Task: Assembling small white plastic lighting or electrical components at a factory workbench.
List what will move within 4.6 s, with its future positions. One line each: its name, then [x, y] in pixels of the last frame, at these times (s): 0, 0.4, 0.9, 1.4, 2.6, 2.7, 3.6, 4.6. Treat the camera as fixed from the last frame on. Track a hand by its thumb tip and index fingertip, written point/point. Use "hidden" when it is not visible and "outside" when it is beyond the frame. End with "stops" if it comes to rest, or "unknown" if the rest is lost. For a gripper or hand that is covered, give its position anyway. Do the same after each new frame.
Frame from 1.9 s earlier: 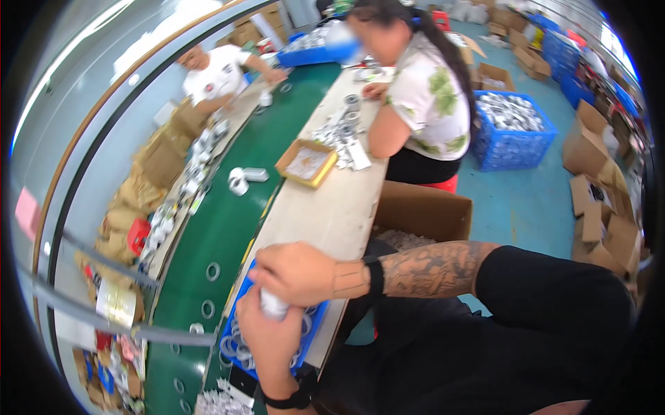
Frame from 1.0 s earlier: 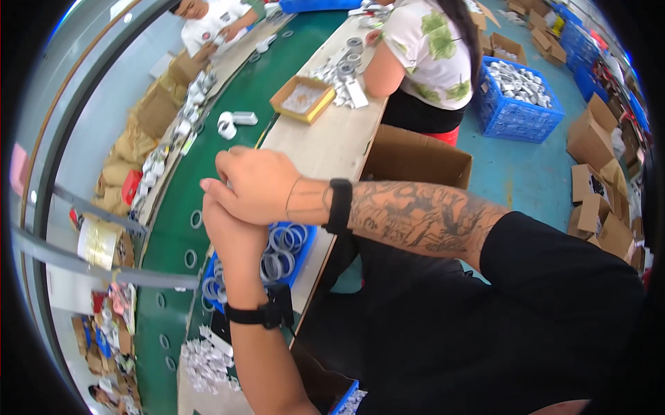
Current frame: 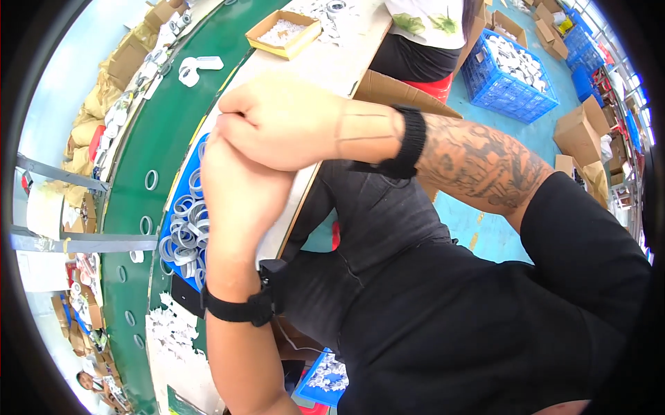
white lamp housing with flat arm: hidden [342, 186] [256, 310] hidden [135, 197] [136, 196] [145, 214] [145, 214]
white plastic collar: hidden hidden [155, 154] [143, 206] stops
white plastic collar: [189, 64] [189, 64] [189, 64] [189, 64] [189, 64] [189, 64] [189, 64] [177, 92]
left hand: [292, 145]/[272, 128] [335, 189]/[321, 161] [234, 332]/[237, 307] [257, 323]/[238, 284] [117, 183]/[125, 183] [124, 178]/[129, 182] [211, 326]/[195, 334] [195, 311]/[186, 319]
right hand: [230, 127]/[249, 130] [298, 150]/[320, 155] [154, 163]/[157, 145] [209, 314]/[203, 307] [409, 174]/[411, 182] [411, 176]/[413, 184] [350, 127]/[349, 124] [162, 100]/[147, 97]

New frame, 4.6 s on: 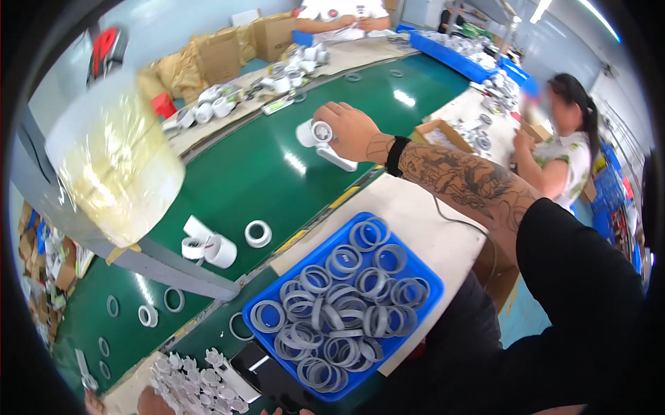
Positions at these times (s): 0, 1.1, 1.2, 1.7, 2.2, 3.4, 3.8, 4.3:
white lamp housing with flat arm: [321, 135] [481, 340] [478, 346] [471, 335] hidden outside outside outside
white plastic collar: [306, 134] [512, 311] [501, 308] [494, 310] hidden [330, 214] [271, 206] [271, 206]
left hand: [306, 409]/[281, 414] [529, 341]/[517, 313] [523, 346]/[520, 321] [522, 331]/[504, 304] [482, 250]/[464, 233] outside outside/[406, 411] outside/[492, 400]
right hand: [336, 143]/[323, 126] [555, 294]/[516, 316] [549, 289]/[506, 312] [545, 303]/[512, 295] [498, 247]/[489, 232] [325, 209]/[340, 215] [368, 413]/[338, 408] outside

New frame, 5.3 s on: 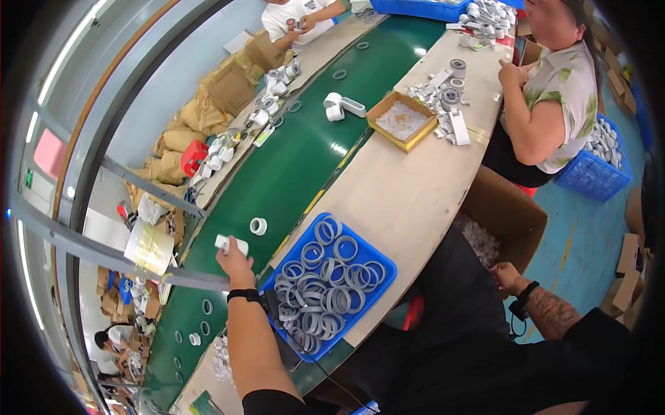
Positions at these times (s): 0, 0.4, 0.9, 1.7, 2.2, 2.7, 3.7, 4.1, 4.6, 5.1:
white lamp housing with flat arm: [232, 245] [230, 266] stops
white lamp housing with flat arm: [337, 102] [337, 102] [337, 102] [309, 123] [283, 245] [317, 328] [300, 238] [300, 232] [306, 246] [313, 261]
white plastic collar: [335, 113] [335, 113] [335, 113] [307, 132] [292, 230] [324, 298] hidden hidden hidden hidden
left hand: [232, 243]/[232, 249] [246, 262]/[234, 260] [285, 362]/[271, 364] [275, 360]/[268, 358] [278, 364]/[253, 348] [348, 322]/[302, 297] [339, 273]/[320, 259] [339, 264]/[322, 258] [341, 265]/[324, 257] [356, 296]/[336, 283]
right hand: [494, 271]/[493, 275] [487, 244]/[484, 242] [468, 248]/[465, 240] [314, 140]/[307, 128] [288, 234]/[281, 223] [317, 314]/[322, 285] [283, 280]/[311, 260] [287, 270]/[312, 254] [294, 265]/[313, 262] [305, 298]/[319, 293]

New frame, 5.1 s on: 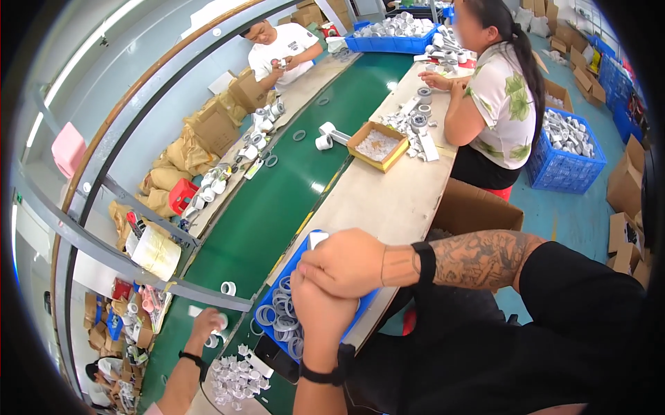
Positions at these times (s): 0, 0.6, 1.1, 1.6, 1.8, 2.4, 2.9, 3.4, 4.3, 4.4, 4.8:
white lamp housing with flat arm: [317, 240] [305, 378] [312, 380] [380, 383] [347, 378] [263, 353] [247, 266] [241, 278] stops
white lamp housing with flat arm: [329, 131] [329, 131] [329, 131] [329, 131] [329, 131] [329, 131] [329, 131] [329, 131] [294, 189] [313, 191] [363, 274]
white plastic collar: [323, 142] [323, 142] [323, 142] [323, 142] [323, 142] [323, 142] [323, 142] [323, 142] [288, 171] [293, 168] [332, 249]
left hand: [355, 273]/[337, 262] [308, 400]/[305, 376] [297, 396]/[316, 374] [368, 385]/[362, 351] [396, 401]/[392, 377] [247, 347]/[254, 335] [250, 255]/[241, 264] [276, 353]/[264, 356] [274, 375]/[270, 377] [266, 375]/[262, 378] [356, 332]/[323, 324]
right hand: [312, 271]/[322, 272] [274, 236]/[282, 233] [258, 268]/[246, 257] [367, 384]/[352, 384] [386, 389]/[376, 387] [485, 211]/[486, 221] [502, 288]/[504, 287] [453, 227]/[454, 223] [291, 179]/[282, 163] [290, 176]/[282, 167] [335, 274]/[321, 255]

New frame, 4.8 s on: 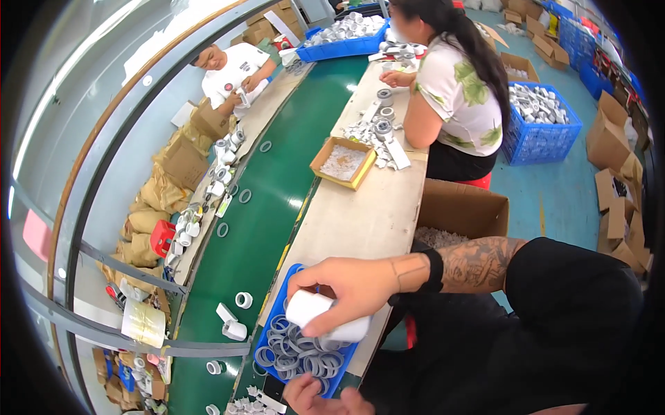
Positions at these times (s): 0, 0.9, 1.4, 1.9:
white lamp housing with flat arm: [346, 328] [342, 334] [330, 335] [325, 340]
white plastic collar: [309, 309] [341, 303] [334, 312] [333, 319]
left hand: [349, 388]/[315, 384] [372, 329]/[328, 316] [358, 326]/[327, 313] [359, 333]/[317, 314]
right hand: [316, 336]/[299, 316] [344, 307]/[348, 303] [349, 311]/[351, 302] [345, 335]/[327, 311]

